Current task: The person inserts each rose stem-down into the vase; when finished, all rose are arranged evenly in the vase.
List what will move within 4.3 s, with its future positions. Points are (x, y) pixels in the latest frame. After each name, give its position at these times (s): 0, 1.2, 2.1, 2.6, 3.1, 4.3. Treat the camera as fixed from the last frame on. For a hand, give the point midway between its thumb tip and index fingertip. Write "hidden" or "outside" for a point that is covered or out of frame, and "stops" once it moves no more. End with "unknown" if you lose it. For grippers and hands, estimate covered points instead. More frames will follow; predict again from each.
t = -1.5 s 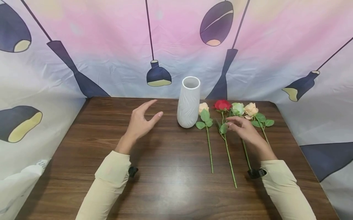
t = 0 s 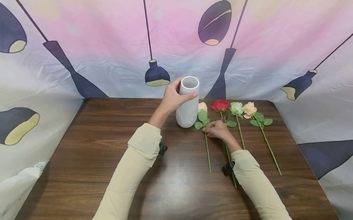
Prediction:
peach rose: (205, 128) (207, 123) (215, 103) (217, 94) (224, 84) (251, 55)
right hand: (200, 130) (201, 122) (208, 102) (210, 92) (218, 77) (246, 50)

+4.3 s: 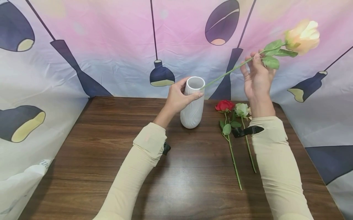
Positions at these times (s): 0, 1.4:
peach rose: (259, 55) (242, 52)
right hand: (254, 50) (226, 52)

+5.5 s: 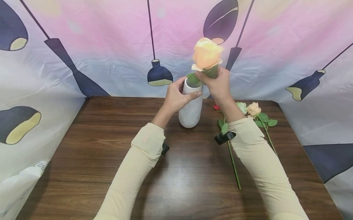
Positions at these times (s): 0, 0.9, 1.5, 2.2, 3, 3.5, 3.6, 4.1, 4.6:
peach rose: (203, 68) (202, 71) (201, 72) (191, 77) stops
red rose: (226, 131) (226, 131) (226, 131) (226, 131) (226, 131) (226, 131) (226, 131) (228, 139) (228, 139)
right hand: (194, 69) (193, 68) (193, 74) (208, 83) (222, 108) (223, 117) (222, 118) (221, 123) (221, 124)

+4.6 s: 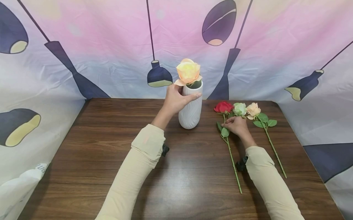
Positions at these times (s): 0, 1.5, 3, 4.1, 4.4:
red rose: (227, 139) (229, 131) (235, 96) (265, 65) (282, 55)
right hand: (220, 125) (221, 112) (240, 81) (283, 46) (304, 34)

